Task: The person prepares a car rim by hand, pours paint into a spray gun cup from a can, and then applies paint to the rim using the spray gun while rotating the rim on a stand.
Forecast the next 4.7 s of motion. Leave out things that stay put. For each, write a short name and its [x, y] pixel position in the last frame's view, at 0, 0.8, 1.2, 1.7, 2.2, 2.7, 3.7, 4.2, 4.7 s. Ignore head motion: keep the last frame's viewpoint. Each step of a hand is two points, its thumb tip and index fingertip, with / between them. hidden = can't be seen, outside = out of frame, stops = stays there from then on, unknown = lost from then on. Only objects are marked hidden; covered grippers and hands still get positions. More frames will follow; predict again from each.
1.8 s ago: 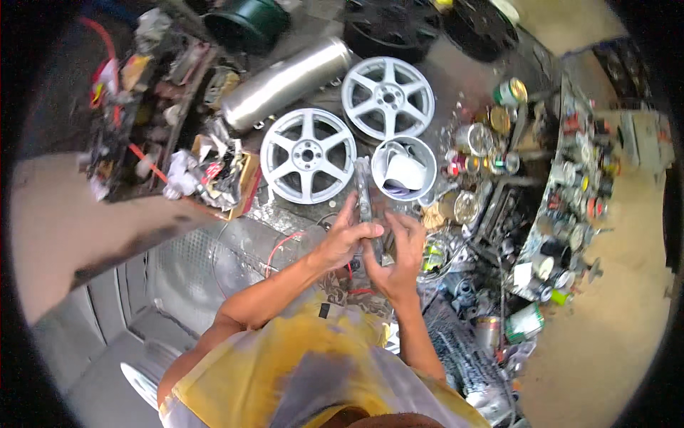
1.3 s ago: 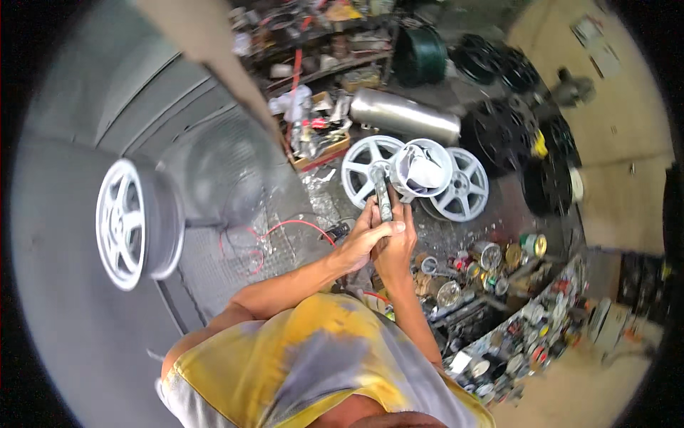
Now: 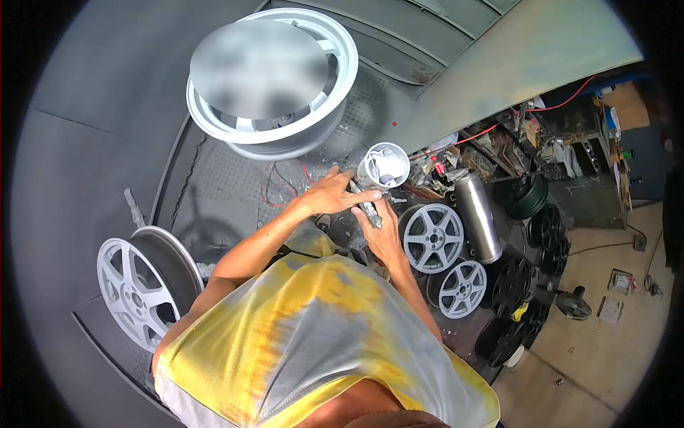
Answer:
paint spray gun with cup: [373, 185] [446, 146] [443, 149] [420, 154] [438, 148] [446, 142] [437, 152] [453, 141] [444, 117]
white six-spoke car rim: [271, 75] [271, 75] [271, 72] [272, 72] [265, 72] [263, 72] [254, 76] [252, 75] [260, 76]
left hand: [376, 201]/[352, 179] [374, 129]/[354, 119] [339, 83]/[325, 89] [321, 100]/[302, 116] [250, 120]/[235, 134] [249, 104]/[234, 114] [235, 121]/[221, 114] [217, 116]/[209, 105] [213, 108]/[210, 100]
right hand: [357, 211]/[366, 193] [426, 163]/[437, 150] [430, 166]/[431, 156] [411, 177]/[411, 166] [426, 168]/[427, 158] [433, 163]/[436, 151] [431, 173]/[429, 161] [444, 160]/[445, 149] [435, 136]/[437, 128]

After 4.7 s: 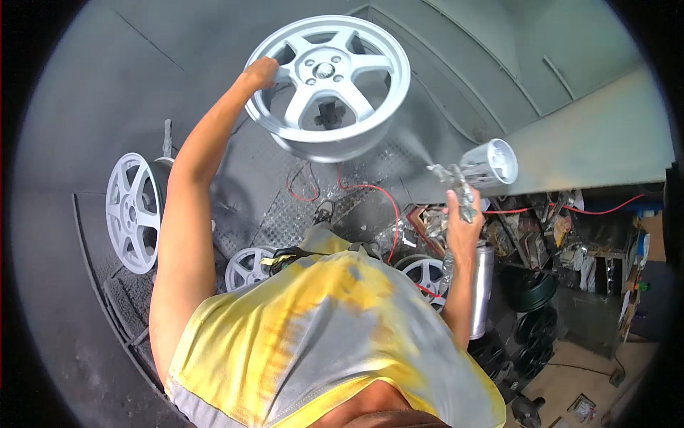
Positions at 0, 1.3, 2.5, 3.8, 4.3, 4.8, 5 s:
paint spray gun with cup: [468, 178] [371, 75] [335, 99] [355, 24] [373, 37] [358, 23] [349, 35]
white six-spoke car rim: [325, 73] [293, 61] [258, 47] [339, 77] [319, 69] [322, 73] [328, 75]
left hand: [270, 84]/[271, 75] [305, 109]/[285, 106] [288, 132]/[289, 130] [275, 98]/[289, 105] [279, 145]/[309, 151] [264, 123]/[288, 124] [266, 102]/[287, 107]
right hand: [451, 193]/[458, 186] [359, 93]/[364, 98] [321, 128]/[329, 122] [338, 39]/[347, 44] [360, 53]/[369, 64] [341, 43]/[352, 51] [337, 51]/[341, 60]

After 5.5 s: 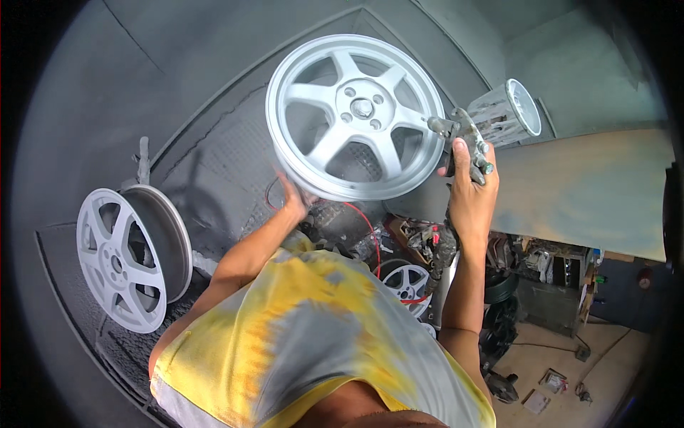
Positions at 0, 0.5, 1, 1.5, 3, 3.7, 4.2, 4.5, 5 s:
paint spray gun with cup: [479, 128] [469, 124] [492, 178] [394, 97] [506, 174] [433, 173] [495, 95] [492, 141] [469, 152]
left hand: [276, 170]/[307, 169] [269, 163]/[298, 161] [311, 182]/[318, 176] [309, 192]/[318, 185] [352, 218]/[356, 218] [323, 209]/[332, 207] [287, 166]/[297, 161] [289, 170]/[293, 168] [279, 151]/[284, 148]
right hand: [458, 141]/[457, 140] [450, 142]/[448, 141] [479, 200]/[476, 191] [383, 126]/[386, 128] [496, 190]/[491, 183] [419, 205]/[422, 203] [479, 112]/[475, 111] [482, 157]/[477, 156] [451, 174]/[450, 168]

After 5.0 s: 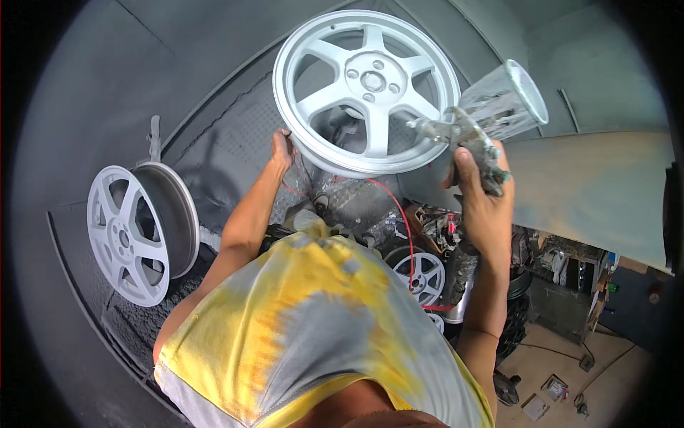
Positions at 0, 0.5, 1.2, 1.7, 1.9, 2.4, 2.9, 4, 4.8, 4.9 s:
paint spray gun with cup: [479, 128] [468, 142] [474, 144] [417, 145] [450, 134] [436, 155] [433, 150] [502, 153] [528, 145] [524, 135]
left hand: [290, 129]/[296, 127] [317, 165]/[318, 163] [307, 161]/[316, 156] [294, 145]/[303, 137] [323, 166]/[333, 161] [330, 176]/[338, 174] [291, 141]/[300, 137] [331, 169]/[338, 165] [290, 130]/[303, 130] [271, 120]/[282, 118]
right hand: [458, 152]/[458, 146] [449, 168]/[450, 160] [453, 170]/[454, 162] [395, 177]/[396, 167] [425, 163]/[430, 153] [417, 187]/[419, 176] [417, 179]/[417, 169] [482, 170]/[483, 169] [511, 148]/[508, 152] [506, 142]/[502, 147]

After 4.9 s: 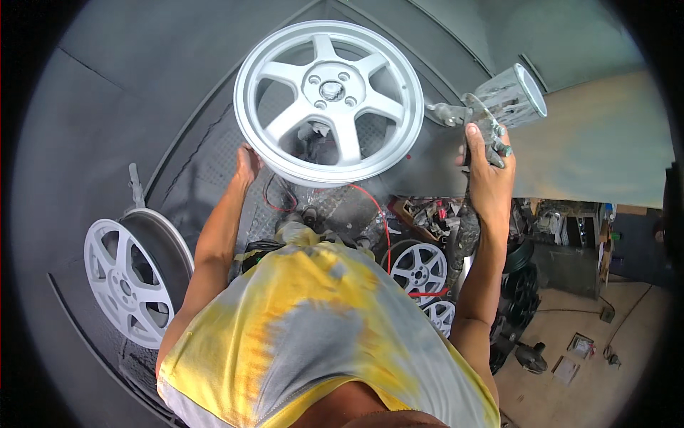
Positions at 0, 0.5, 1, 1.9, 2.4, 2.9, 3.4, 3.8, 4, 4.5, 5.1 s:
paint spray gun with cup: [488, 116] [491, 136] [496, 131] [495, 109] [492, 92] [392, 35] [392, 30] [381, 32] [398, 24] [387, 29] [434, 35]
left hand: [250, 143]/[260, 140] [259, 147]/[273, 138] [270, 156]/[283, 146] [256, 109]/[274, 109] [256, 131]/[276, 129] [249, 118]/[269, 114] [273, 163]/[299, 159] [252, 126]/[274, 126] [251, 143]/[269, 136] [286, 175]/[320, 176] [251, 129]/[266, 136]
right hand: [471, 126]/[470, 131] [474, 147]/[471, 146] [479, 141]/[477, 144] [478, 119]/[475, 124] [477, 100]/[473, 102] [375, 51]/[376, 51] [369, 45]/[381, 48] [358, 49]/[369, 55] [375, 40]/[388, 44] [365, 43]/[372, 50] [409, 48]/[421, 53]

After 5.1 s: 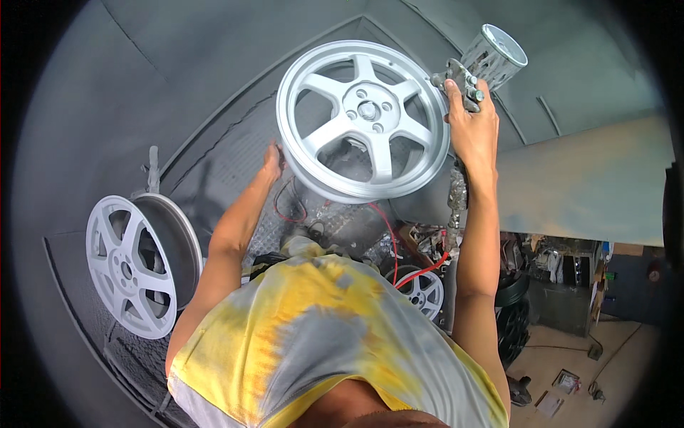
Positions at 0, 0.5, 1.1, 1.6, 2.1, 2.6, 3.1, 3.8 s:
paint spray gun with cup: [473, 75] [402, 67] [382, 38] [496, 69] [518, 170] [451, 185] [508, 110] [538, 156]
white six-spoke car rim: [367, 113] [366, 112] [370, 115] [370, 117] [370, 117] [370, 117] [377, 125] [440, 170]
left hand: [273, 137]/[287, 146] [272, 147]/[291, 146] [282, 156]/[299, 158] [323, 209]/[330, 206] [336, 222]/[341, 219] [349, 243]/[354, 246] [319, 191]/[322, 185] [357, 205]/[356, 195]
right hand: [450, 84]/[458, 89] [386, 88]/[386, 91] [361, 55]/[374, 58] [477, 75]/[489, 76] [505, 182]/[503, 172] [439, 218]/[442, 217] [491, 122]/[487, 113] [530, 169]/[522, 166]

